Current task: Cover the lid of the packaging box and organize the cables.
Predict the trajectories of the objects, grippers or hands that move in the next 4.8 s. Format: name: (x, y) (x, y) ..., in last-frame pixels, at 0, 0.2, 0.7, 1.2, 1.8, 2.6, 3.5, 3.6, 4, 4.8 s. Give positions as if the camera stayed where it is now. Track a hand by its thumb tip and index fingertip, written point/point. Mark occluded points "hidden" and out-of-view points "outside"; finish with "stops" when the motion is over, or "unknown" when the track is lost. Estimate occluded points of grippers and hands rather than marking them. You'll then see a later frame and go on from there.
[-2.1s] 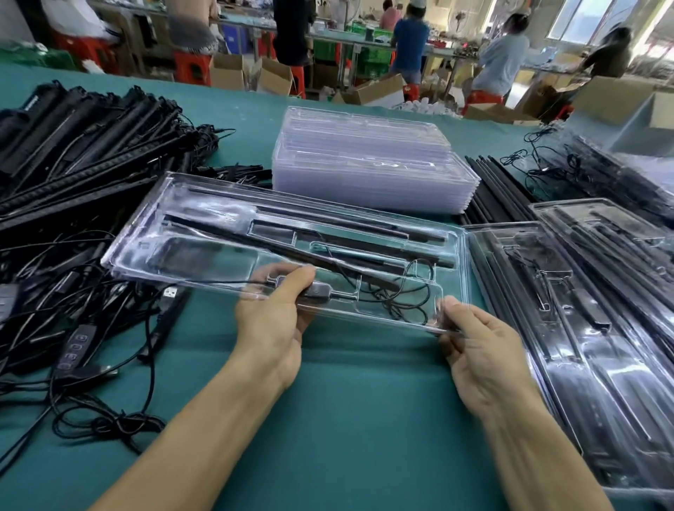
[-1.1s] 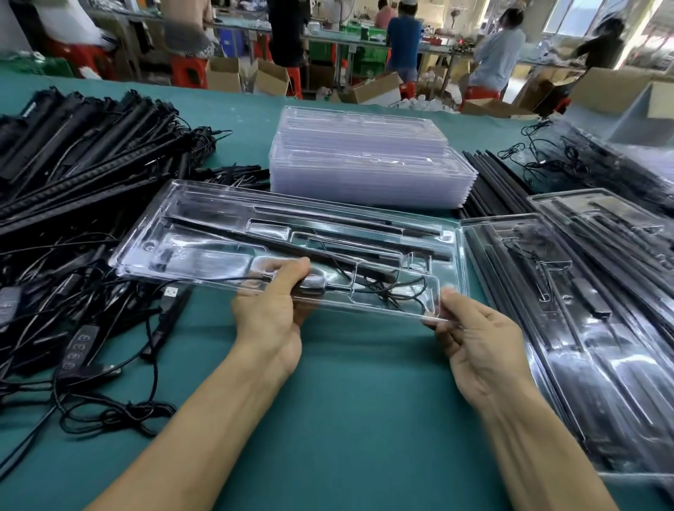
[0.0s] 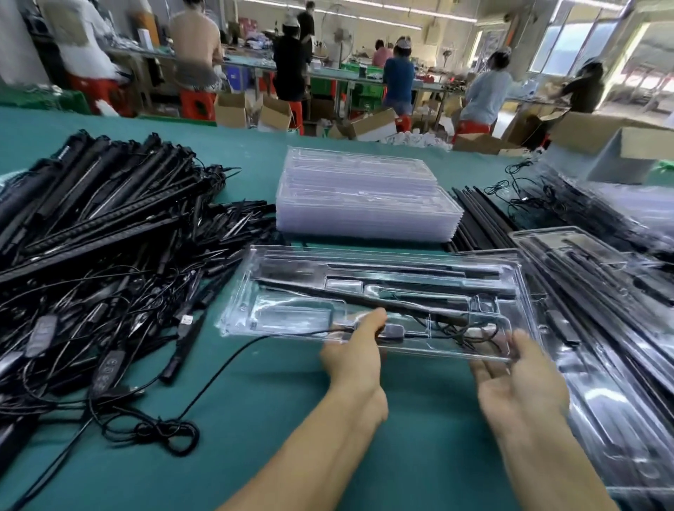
clear plastic package filled with black parts and cable: (379, 302) (382, 305) (382, 314) (373, 316) (370, 325) (362, 303) (327, 294) (329, 295) (329, 287) (320, 289)
left hand: (387, 308)/(366, 321) (390, 312)/(374, 321) (311, 426)/(278, 413) (247, 388)/(236, 391) (220, 321)/(224, 316) (455, 389)/(426, 402) (329, 302)/(325, 302) (330, 306)/(324, 305) (332, 304)/(325, 298) (327, 299)/(316, 298)
right hand: (506, 328)/(506, 326) (503, 329)/(505, 326) (489, 313)/(497, 318) (490, 314)/(497, 319) (488, 321)/(493, 323) (493, 318)/(502, 322) (440, 337)/(447, 363) (444, 336)/(454, 361) (446, 331)/(451, 357) (440, 335)/(444, 351)

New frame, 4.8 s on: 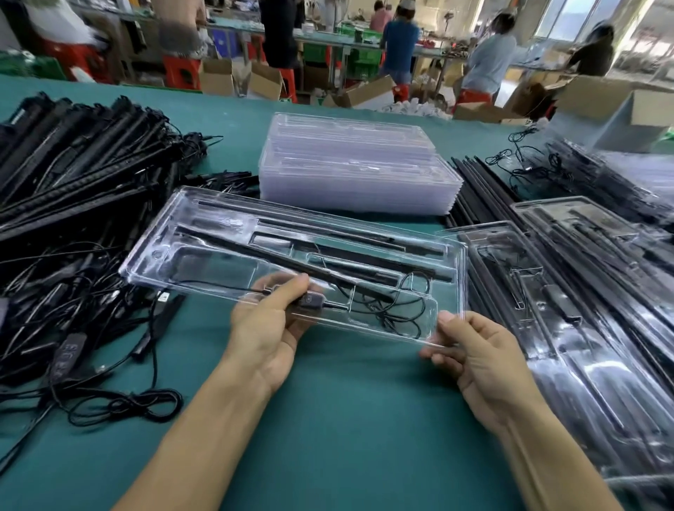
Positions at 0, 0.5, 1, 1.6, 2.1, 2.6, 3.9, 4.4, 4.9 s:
clear plastic package filled with black parts and cable: (303, 267) (312, 273) (370, 284) (459, 248) (442, 281) (458, 289) hidden (629, 234) (653, 228)
left hand: (311, 277)/(298, 276) (316, 275)/(312, 278) (376, 282)/(367, 292) (252, 256)/(249, 301) (362, 291)/(365, 280) (378, 301)/(387, 289) unknown
right hand: (434, 315)/(438, 332) (440, 316)/(442, 329) (388, 305)/(382, 310) (495, 250)/(496, 254) (503, 218)/(481, 237) (471, 326)/(446, 340) unknown

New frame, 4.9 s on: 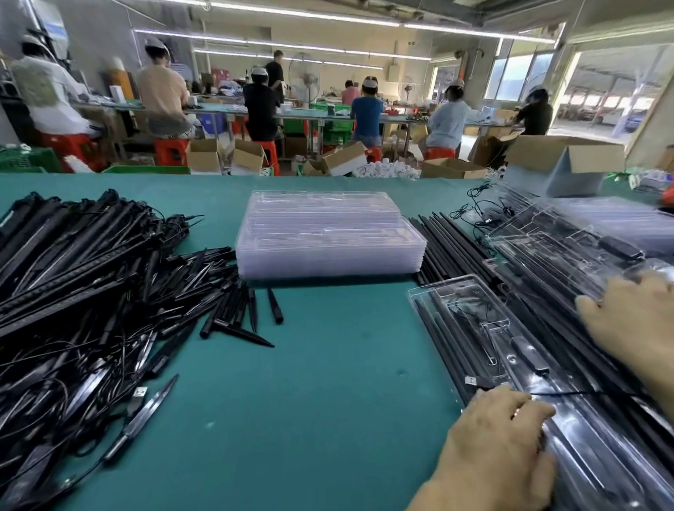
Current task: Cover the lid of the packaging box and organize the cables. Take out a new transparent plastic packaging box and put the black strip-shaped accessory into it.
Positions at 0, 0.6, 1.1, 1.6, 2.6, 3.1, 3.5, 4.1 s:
clear plastic package filled with black parts and cable: (590, 279) (477, 300) (477, 300) (477, 300) (477, 300) hidden hidden hidden
clear plastic clamshell tray: hidden hidden hidden (325, 226) (323, 225) (324, 188) (320, 190) (311, 247)
left hand: (545, 443)/(545, 395) (432, 423)/(425, 411) (272, 369)/(274, 365) (255, 356)/(260, 357) (256, 348)/(260, 352) (256, 349)/(261, 353) (255, 351)/(258, 354) (212, 307)/(243, 321)
right hand: (591, 304)/(620, 308) (412, 367)/(413, 358) (327, 321)/(321, 327) (297, 245)/(298, 239) (309, 216)/(309, 215) (316, 167)/(314, 174) (317, 182)/(318, 182) (316, 255)/(309, 260)

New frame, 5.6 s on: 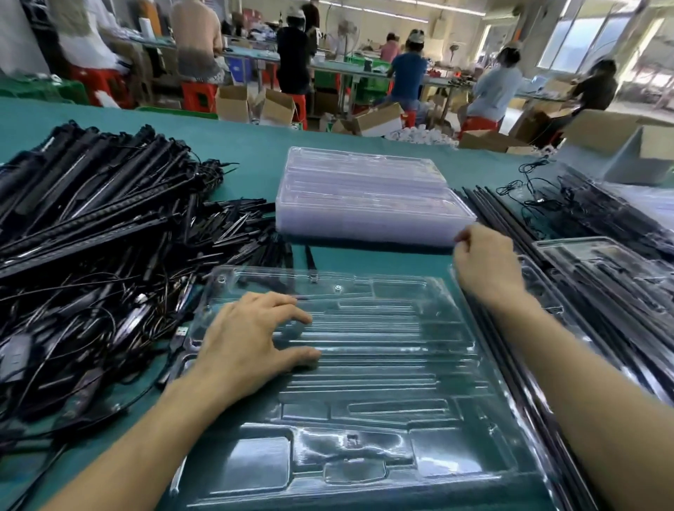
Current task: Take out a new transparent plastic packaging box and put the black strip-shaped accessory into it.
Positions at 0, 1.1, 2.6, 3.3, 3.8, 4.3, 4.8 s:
clear plastic clamshell tray: (353, 379) (349, 371) (338, 368) stops
long black rod: hidden (504, 204) (252, 266) (321, 327) (341, 353) (339, 363) (342, 363)
left hand: (323, 354)/(313, 322) (322, 346)/(311, 315) (245, 248)/(262, 255) (360, 325)/(372, 302) (322, 359)/(334, 335) (272, 353)/(267, 356) (274, 357)/(268, 364)
right hand: (464, 241)/(460, 243) (540, 214)/(536, 202) (396, 343)/(391, 335) (478, 287)/(441, 289) (453, 337)/(454, 335) (439, 350)/(442, 349) (443, 357)/(452, 372)

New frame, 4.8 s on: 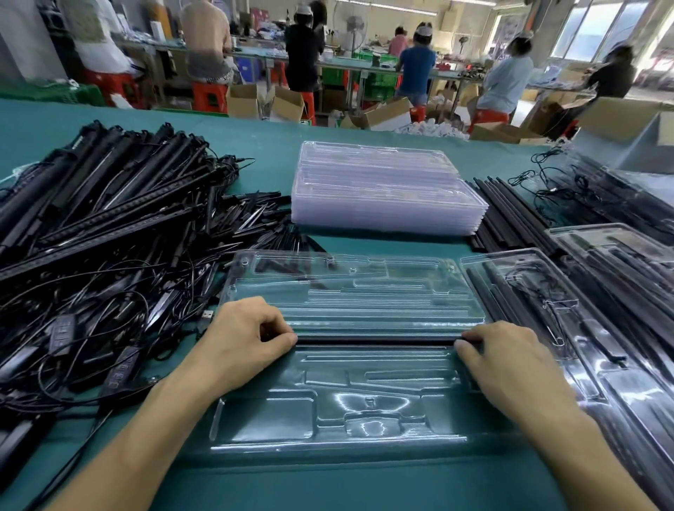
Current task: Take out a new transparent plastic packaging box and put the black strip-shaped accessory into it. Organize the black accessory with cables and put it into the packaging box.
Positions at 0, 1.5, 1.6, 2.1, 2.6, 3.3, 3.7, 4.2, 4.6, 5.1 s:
short black pointed stake: hidden (414, 339) (420, 351) (407, 373) (404, 376) (407, 370) (406, 371) (400, 373) stops
black LED light bar with cable: (97, 242) (97, 242) (97, 242) (97, 242) (97, 242) (80, 250) (97, 250) (281, 251) (395, 231) (582, 198)
left hand: (295, 337)/(290, 343) (315, 348)/(286, 327) (321, 360)/(289, 326) (321, 365)/(289, 326) (325, 360)/(293, 327) (200, 228)/(180, 198) (224, 221)/(208, 204) (371, 288)/(393, 293) unknown
right hand: (457, 338)/(466, 353) (418, 341)/(409, 331) (430, 353)/(419, 342) (427, 374)/(408, 359) (422, 387)/(417, 374) (420, 397)/(418, 364) (417, 392)/(417, 366) (410, 250)/(360, 266) unknown

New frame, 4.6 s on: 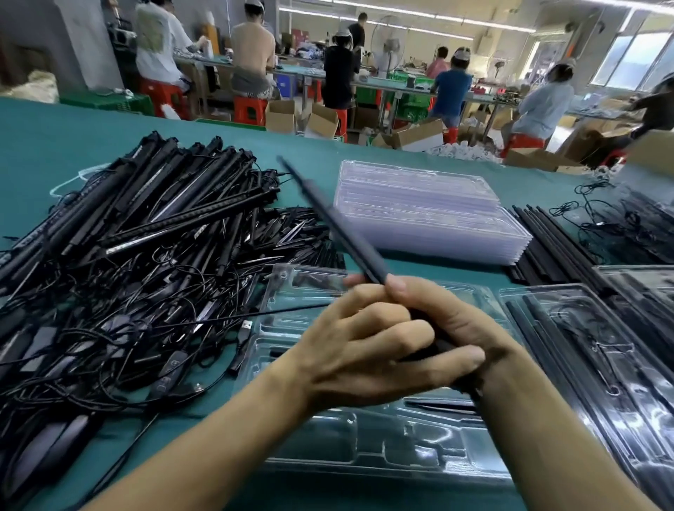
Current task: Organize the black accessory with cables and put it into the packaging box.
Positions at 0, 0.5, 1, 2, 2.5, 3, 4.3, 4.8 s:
black LED light bar with cable: (489, 264) outside (578, 263) (554, 284) (630, 281) (191, 400) (600, 299) (549, 336)

